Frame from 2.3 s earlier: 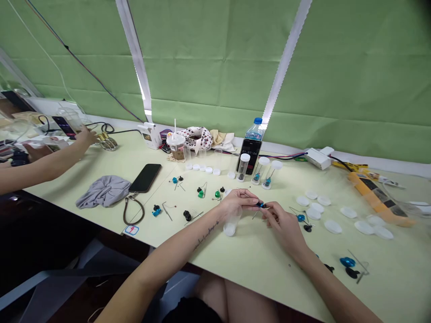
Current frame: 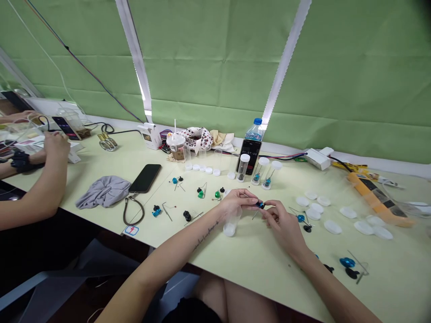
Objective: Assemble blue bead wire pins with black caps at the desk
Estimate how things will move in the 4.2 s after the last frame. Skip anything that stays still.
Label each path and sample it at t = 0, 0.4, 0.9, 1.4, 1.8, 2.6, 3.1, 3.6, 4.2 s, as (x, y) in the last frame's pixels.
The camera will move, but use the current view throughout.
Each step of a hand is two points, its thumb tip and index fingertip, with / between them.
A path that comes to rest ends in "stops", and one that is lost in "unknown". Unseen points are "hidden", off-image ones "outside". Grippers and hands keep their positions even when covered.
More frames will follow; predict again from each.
bent metal hex key: (256, 214) (256, 214) (256, 214) (256, 214) (256, 214) (256, 214) (255, 214) (255, 214) (255, 194)
left hand: (257, 201)/(256, 200) (257, 201)/(256, 200) (257, 202)/(257, 200) (257, 202)/(257, 201) (257, 202)/(257, 201) (257, 202)/(257, 201) (257, 204)/(256, 202) (259, 207)/(256, 203) (260, 211)/(257, 206)
right hand: (264, 211)/(264, 207) (263, 211)/(264, 209) (264, 211)/(264, 209) (264, 210)/(264, 209) (263, 211)/(264, 211) (263, 211)/(264, 208) (264, 211)/(262, 211) (262, 213)/(264, 213) (259, 216)/(260, 215)

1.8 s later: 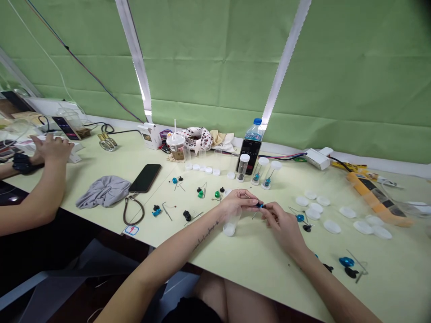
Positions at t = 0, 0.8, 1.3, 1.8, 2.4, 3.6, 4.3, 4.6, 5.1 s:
blue bead assembly on a pin: (261, 205) (260, 206) (260, 205) (260, 205) (259, 208) (262, 223) (264, 225) (261, 225) (271, 205)
clear plastic tube: (231, 222) (231, 222) (231, 222) (231, 222) (231, 222) (231, 222) (231, 222) (241, 191) (248, 196)
bent metal hex key: (255, 214) (256, 214) (255, 214) (255, 213) (254, 194) (264, 215) (274, 210) (278, 207) (286, 203)
left hand: (257, 202)/(257, 201) (257, 202)/(257, 201) (257, 204)/(256, 202) (258, 207)/(256, 203) (260, 211)/(257, 206) (260, 213)/(263, 212) (252, 211)/(260, 199) (253, 187)/(254, 175) (263, 203)/(264, 188)
right hand: (263, 211)/(263, 211) (263, 211)/(264, 208) (263, 211)/(262, 211) (261, 213)/(264, 213) (259, 216)/(260, 215) (269, 213)/(267, 219) (268, 216)/(262, 215) (266, 216)/(262, 218) (297, 202)/(293, 202)

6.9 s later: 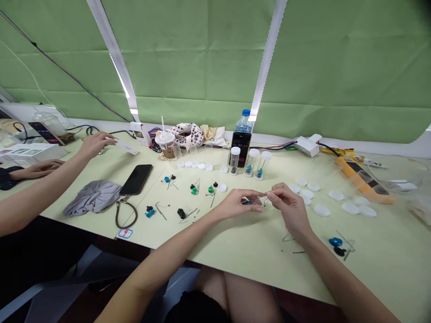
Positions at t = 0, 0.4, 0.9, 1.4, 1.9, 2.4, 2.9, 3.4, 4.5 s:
blue bead assembly on a pin: (246, 201) (245, 202) (243, 200) (243, 200) (241, 203) (243, 204) (245, 204) (255, 214) (251, 208)
clear plastic tube: (253, 200) (246, 201) (243, 201) (244, 199) (241, 200) (244, 201) (247, 201) (256, 211) (258, 202)
bent metal hex key: (266, 194) (260, 188) hidden hidden hidden hidden hidden hidden (281, 194)
left hand: (264, 211)/(268, 198) (255, 194)/(252, 172) (252, 191)/(248, 175) (251, 189)/(246, 183) (254, 195)/(250, 183) (254, 195)/(248, 183) (255, 197)/(248, 192) (259, 205)/(246, 203) (269, 218)/(267, 191)
right hand: (270, 195)/(269, 198) (269, 192)/(262, 189) (258, 202)/(252, 200) (257, 205)/(251, 203) (258, 206)/(256, 209) (259, 207)/(260, 211) (258, 207)/(259, 210) (261, 207)/(261, 212) (294, 195)/(290, 195)

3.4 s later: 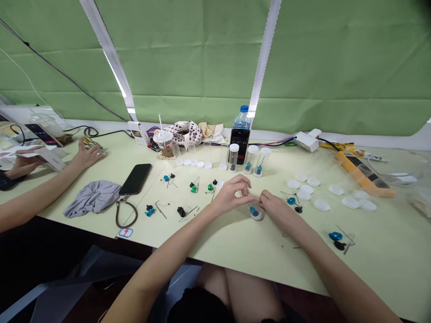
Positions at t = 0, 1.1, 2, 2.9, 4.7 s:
blue bead assembly on a pin: (254, 211) (249, 204) hidden (232, 190) (239, 202)
clear plastic tube: (254, 207) (258, 198) (225, 177) (240, 182) (241, 195)
white tube lid: (221, 184) (221, 184) (228, 188) (266, 177) (243, 184)
left hand: (258, 202)/(245, 200) (268, 214)/(266, 187) (228, 173)/(225, 158) (249, 189)/(249, 177) unknown
right hand: (261, 203)/(261, 208) (293, 190)/(289, 190) (225, 187)/(222, 180) (272, 181)/(265, 167) (248, 192)/(241, 180)

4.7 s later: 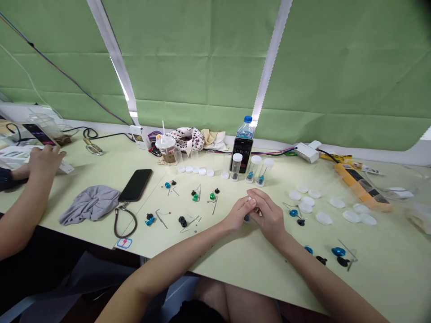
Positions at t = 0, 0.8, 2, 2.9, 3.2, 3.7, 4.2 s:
blue bead assembly on a pin: (246, 217) (269, 182) stops
clear plastic tube: (249, 210) (274, 174) stops
white tube lid: (251, 200) (279, 164) (281, 161) stops
clear plastic tube: hidden hidden hidden (261, 215) (265, 214) (258, 205) (242, 190)
white tube lid: hidden hidden (261, 203) (247, 218) (250, 219) (252, 212) hidden
blue bead: (308, 250) (308, 250) (308, 250) (308, 250) (308, 250) (299, 246) (258, 220)
right hand: (253, 206)/(247, 193) (278, 169)/(275, 160) (307, 170)/(310, 171) (272, 210)/(268, 212) (284, 220)/(280, 201) (288, 260)/(279, 237) (252, 227)/(243, 215)

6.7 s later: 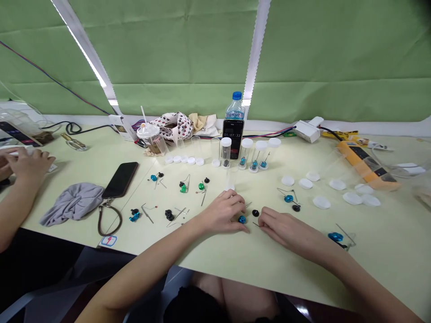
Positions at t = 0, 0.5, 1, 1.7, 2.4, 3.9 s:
bent metal hex key: (257, 224) (260, 197) (258, 202) (255, 199) (252, 197) (248, 207)
left hand: (251, 234)/(245, 216) (239, 215)/(238, 212) (236, 208)/(232, 210) (238, 204)/(236, 203) (245, 228)/(245, 218) (249, 224)/(241, 214)
right hand: (265, 226)/(266, 233) (267, 205)/(266, 204) (270, 202)/(259, 199) (252, 203)/(248, 203) (265, 201)/(265, 203) (257, 209)/(250, 206)

